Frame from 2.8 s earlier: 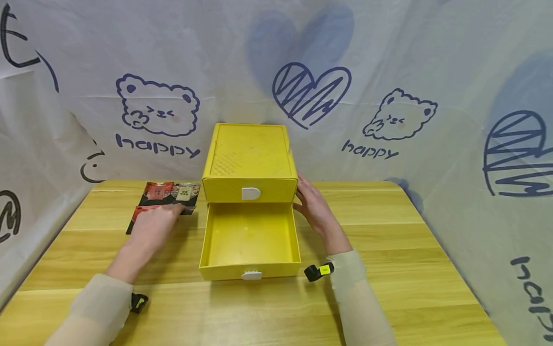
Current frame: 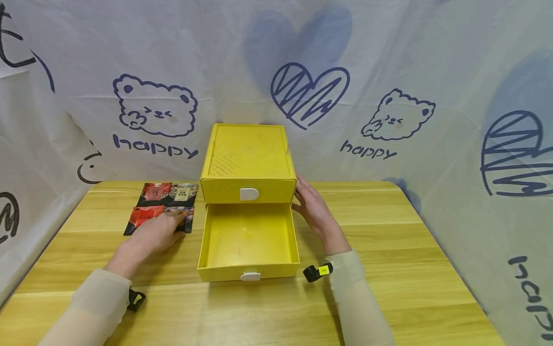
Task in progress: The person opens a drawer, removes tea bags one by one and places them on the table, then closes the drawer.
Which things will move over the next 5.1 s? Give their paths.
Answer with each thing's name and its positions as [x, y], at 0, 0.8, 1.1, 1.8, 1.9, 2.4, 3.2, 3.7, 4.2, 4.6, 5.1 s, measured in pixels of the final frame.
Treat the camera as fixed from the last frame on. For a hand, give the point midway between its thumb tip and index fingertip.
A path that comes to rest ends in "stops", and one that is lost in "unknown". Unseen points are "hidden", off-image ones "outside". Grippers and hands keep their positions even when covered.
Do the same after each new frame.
yellow drawer with white handle: [249, 243] [249, 243] [249, 243] [249, 243] [249, 243] [249, 243] [249, 243] [249, 241] [247, 240] [246, 236] [247, 230]
left hand: [189, 221] [187, 206] [197, 209] [245, 250] [250, 256] [261, 274] [258, 277] [256, 275] [255, 271] [253, 258] [252, 245]

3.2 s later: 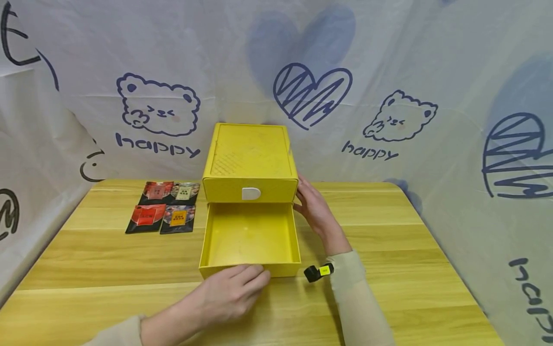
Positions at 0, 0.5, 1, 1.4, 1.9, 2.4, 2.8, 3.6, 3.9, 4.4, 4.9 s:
yellow drawer with white handle: [251, 242] [250, 241] [249, 239] [248, 235] [249, 229] [249, 224] [250, 220] [250, 214] stops
left hand: [259, 276] [258, 274] [256, 270] [254, 257] [254, 244] [256, 234] [258, 227] [257, 216] [257, 215] [258, 217] [260, 227]

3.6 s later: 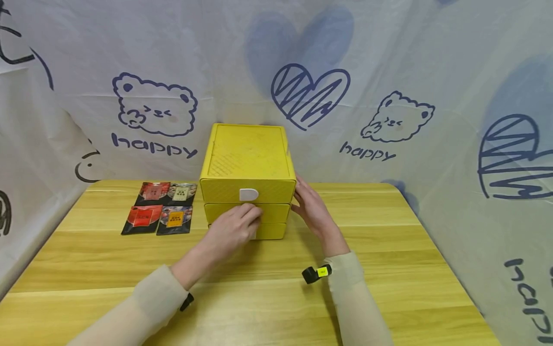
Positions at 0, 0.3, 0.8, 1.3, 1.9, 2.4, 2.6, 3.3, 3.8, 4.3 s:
yellow drawer with white handle: [249, 232] [249, 232] [249, 232] [249, 232] [247, 231] [248, 232] [247, 232] [247, 235] [247, 240] [246, 247]
left hand: [254, 217] [255, 215] [256, 218] [258, 228] [252, 234] [251, 234] [251, 234] [250, 238] [251, 248] [251, 261]

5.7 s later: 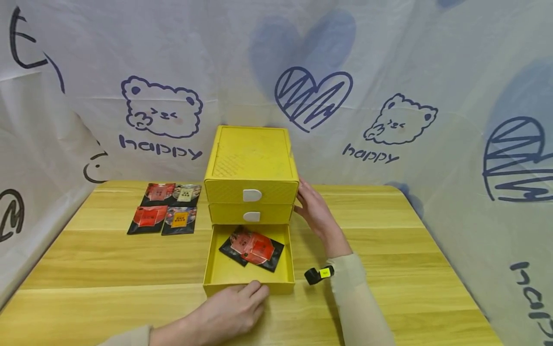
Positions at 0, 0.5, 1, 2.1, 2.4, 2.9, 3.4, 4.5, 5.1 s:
bright red and black tea bag: [263, 251] [263, 251] [263, 251] [268, 252] [267, 248] [259, 242] [256, 239] [206, 223] [157, 223]
left hand: [258, 292] [269, 257] [271, 250] [264, 255] [261, 249] [258, 242] [260, 242] [206, 227] [162, 228]

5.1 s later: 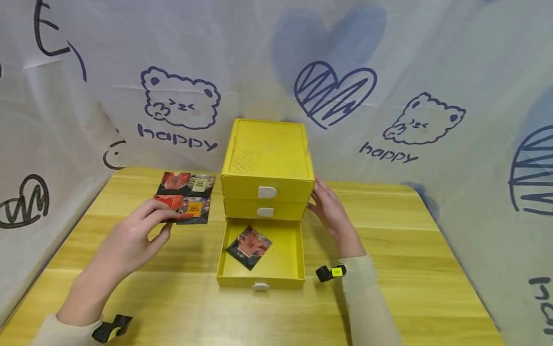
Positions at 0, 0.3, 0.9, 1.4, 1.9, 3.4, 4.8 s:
bright red and black tea bag: [175, 218] [164, 222] [160, 228] [159, 229] [156, 236] [156, 239] [151, 239]
left hand: [179, 221] [165, 225] [165, 229] [161, 233] [158, 241] [171, 234] [250, 233]

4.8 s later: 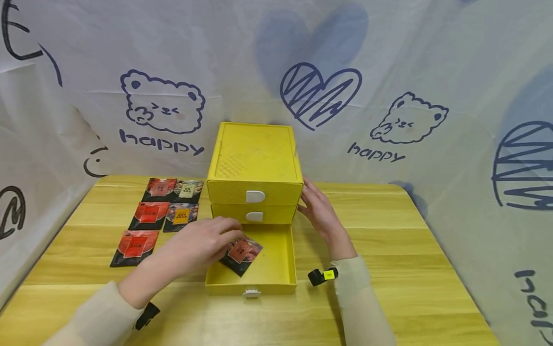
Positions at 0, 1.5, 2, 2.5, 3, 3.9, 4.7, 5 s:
dusky red and black tea bag: [240, 254] [244, 253] [246, 252] [248, 247] [249, 243] [247, 242] [226, 235] [209, 230]
left hand: [239, 238] [243, 253] [241, 254] [246, 248] [246, 243] [242, 239] [220, 232] [207, 226]

